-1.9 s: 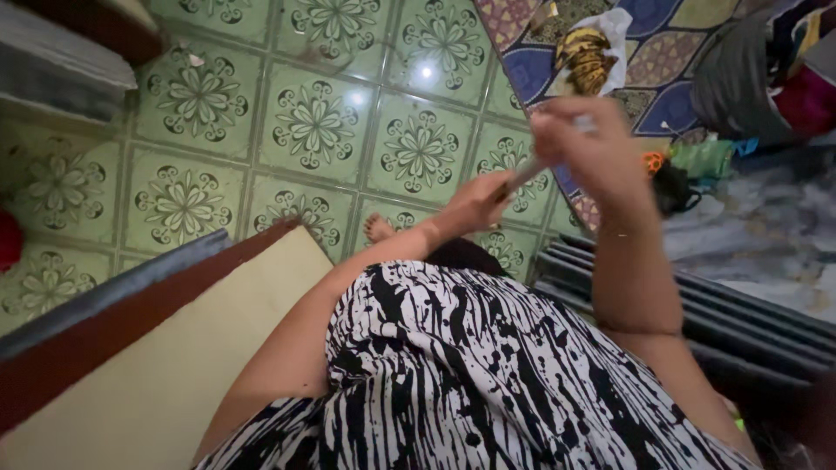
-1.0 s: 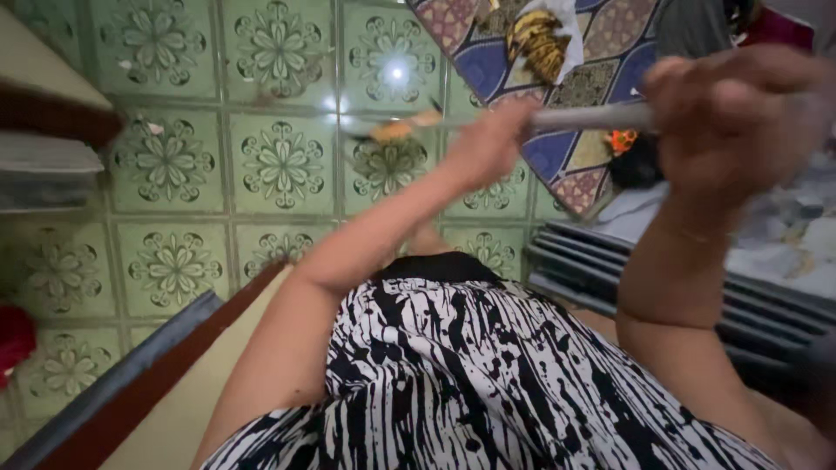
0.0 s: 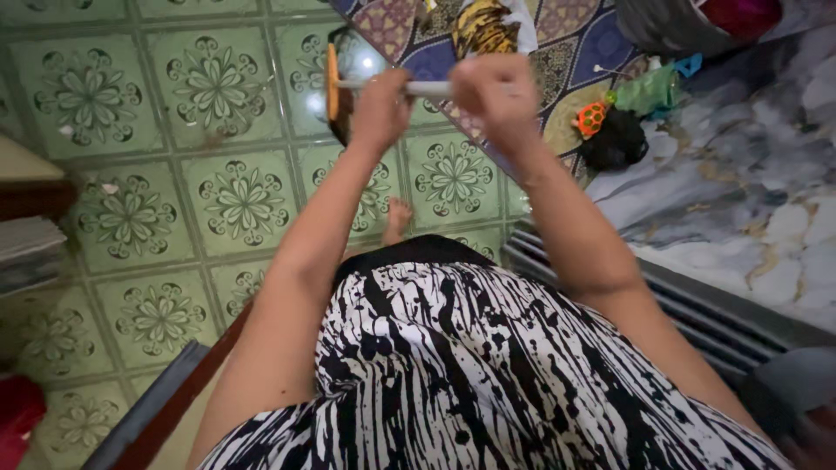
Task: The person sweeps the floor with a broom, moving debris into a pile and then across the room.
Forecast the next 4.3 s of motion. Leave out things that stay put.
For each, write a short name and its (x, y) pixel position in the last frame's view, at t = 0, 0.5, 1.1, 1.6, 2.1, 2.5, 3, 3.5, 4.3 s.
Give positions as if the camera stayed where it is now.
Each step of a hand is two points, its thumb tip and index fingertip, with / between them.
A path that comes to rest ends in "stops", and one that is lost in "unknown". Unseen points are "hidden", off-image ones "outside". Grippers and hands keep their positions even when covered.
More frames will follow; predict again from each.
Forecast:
broom with orange head and white handle: (372, 86) (559, 171) (459, 115) (271, 79) (293, 145) (168, 103) (80, 156) (90, 139) outside
left hand: (410, 96)/(414, 80) (590, 187)/(593, 179) (468, 147)/(458, 138) (361, 85)/(343, 92) (345, 153)/(346, 136) (251, 103)/(236, 93) (210, 130)/(192, 119) (186, 100)/(187, 109) outside
right hand: (466, 69)/(478, 107) (546, 153)/(558, 171) (427, 143)/(436, 165) (355, 148)/(369, 180) (211, 129)/(232, 151) (138, 98)/(167, 130) outside/(64, 123) outside/(63, 97) outside

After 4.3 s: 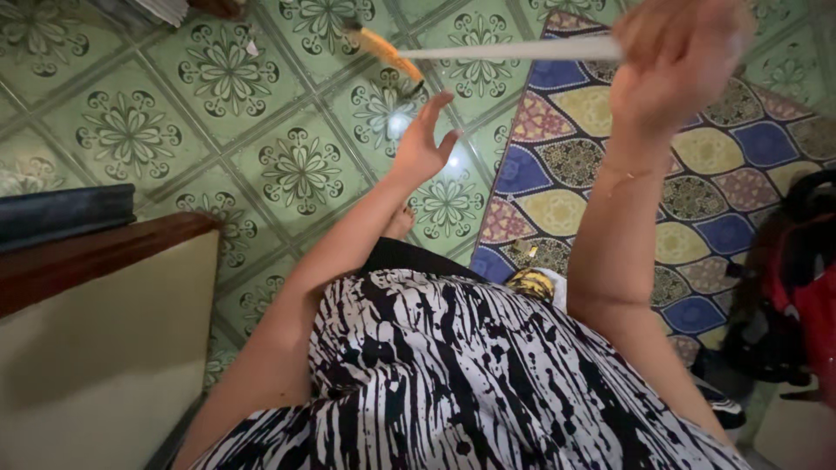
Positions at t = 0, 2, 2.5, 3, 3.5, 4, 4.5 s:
broom with orange head and white handle: (470, 52) (451, 79) (429, 107) (414, 179) (407, 270) (498, 172) (571, 243)
left hand: (457, 136)/(448, 96) (456, 93)/(457, 70) (436, 121)/(436, 105) (400, 195)/(401, 179) (431, 268)/(435, 257) (499, 188)/(506, 181) (547, 245)/(554, 237)

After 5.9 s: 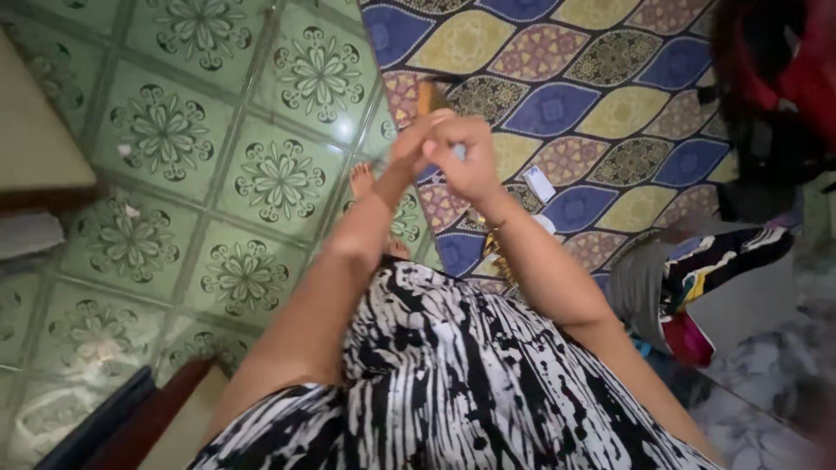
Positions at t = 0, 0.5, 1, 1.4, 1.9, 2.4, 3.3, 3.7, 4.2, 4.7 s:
broom with orange head and white handle: (431, 111) outside outside outside outside outside outside outside outside outside
left hand: (444, 142)/(447, 121) (431, 36)/(437, 15) (512, 24)/outside outside outside outside outside outside outside outside
right hand: (425, 143)/(442, 155) outside/(562, 16) outside outside outside outside outside outside outside outside

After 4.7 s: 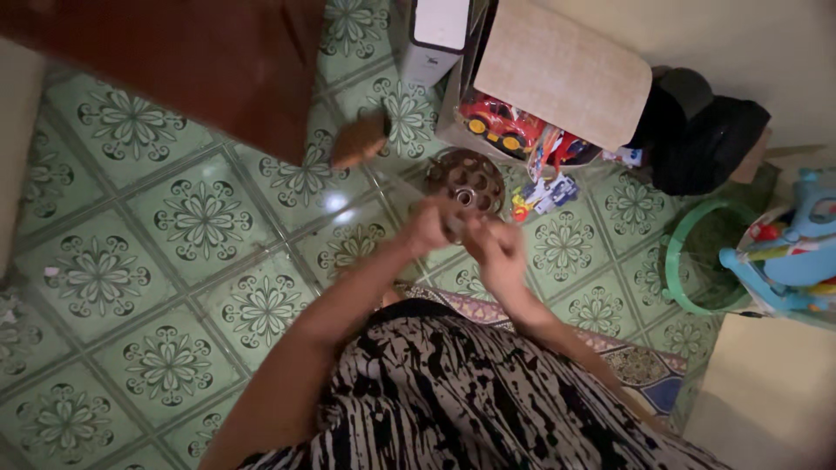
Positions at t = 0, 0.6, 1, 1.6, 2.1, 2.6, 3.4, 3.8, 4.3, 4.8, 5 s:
broom with orange head and white handle: (405, 183) (468, 164) (481, 138) (514, 105) (495, 130) (501, 216) (427, 382) (426, 333) (333, 405) (393, 462) (348, 450)
left hand: (470, 224)/(464, 214) (522, 192)/(507, 194) (507, 170)/(497, 170) (557, 116)/(549, 109) (553, 168)/(536, 158) (558, 235)/(538, 240) (486, 363)/(479, 359) (459, 342)/(455, 341) (382, 349)/(370, 344) (421, 405)/(428, 391) (378, 390)/(379, 376)
right hand: (477, 223)/(476, 245) (493, 223)/(514, 244) (481, 197)/(505, 207) (514, 142)/(520, 134) (533, 148)/(544, 155) (589, 316)/(614, 326) outside (413, 419)/(433, 417) outside outside outside

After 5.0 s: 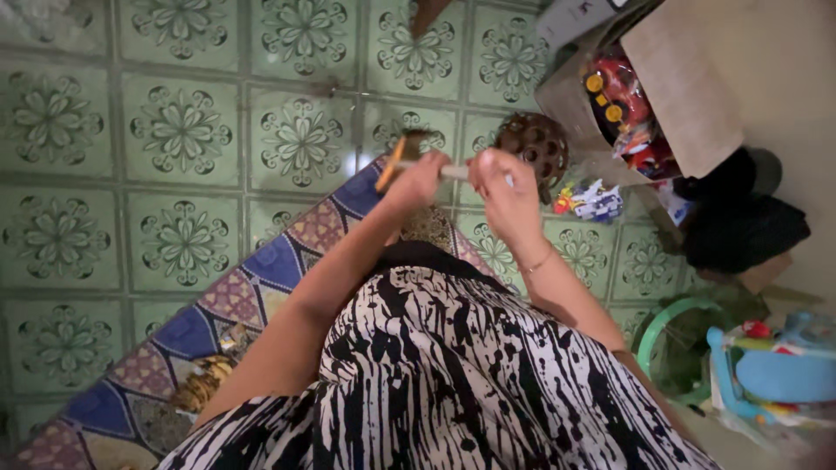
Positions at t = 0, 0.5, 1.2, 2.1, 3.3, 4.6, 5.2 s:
broom with orange head and white handle: (418, 167) (407, 135) (353, 102) (238, 166) (105, 60) (241, 38) outside
left hand: (438, 176)/(448, 163) (456, 157)/(459, 141) (395, 102)/(395, 97) (291, 141)/(277, 123) (189, 51)/(163, 51) (316, 62)/(289, 48) outside
right hand: (485, 155)/(483, 186) (569, 190)/(578, 217) (392, 82)/(421, 78) (305, 23)/(326, 39) (142, 12)/(155, 26) outside outside

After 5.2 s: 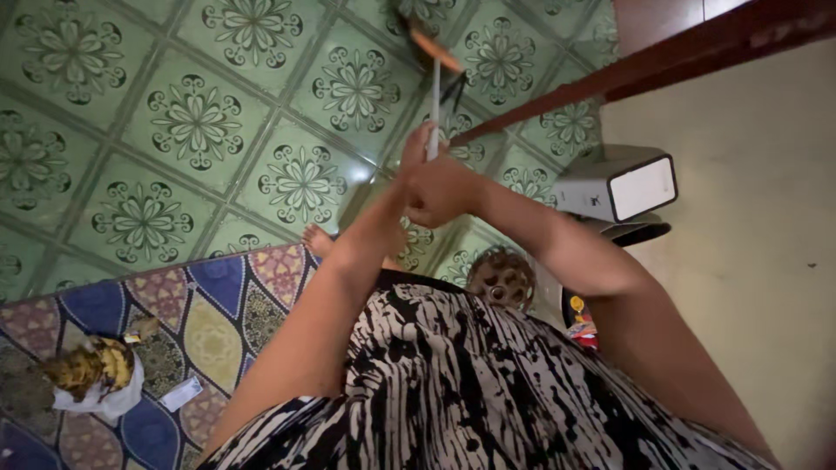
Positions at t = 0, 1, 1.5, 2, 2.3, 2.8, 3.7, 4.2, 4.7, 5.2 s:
broom with orange head and white handle: (435, 115) (326, 199) (345, 327) outside outside outside outside outside outside outside
left hand: (445, 140)/(438, 125) (375, 199)/(355, 185) (369, 272)/(333, 253) (264, 458)/(274, 456) outside (328, 418)/(320, 406) outside outside outside outside
right hand: (412, 219)/(429, 213) (356, 264)/(376, 263) (326, 374)/(340, 358) outside outside outside outside outside outside outside

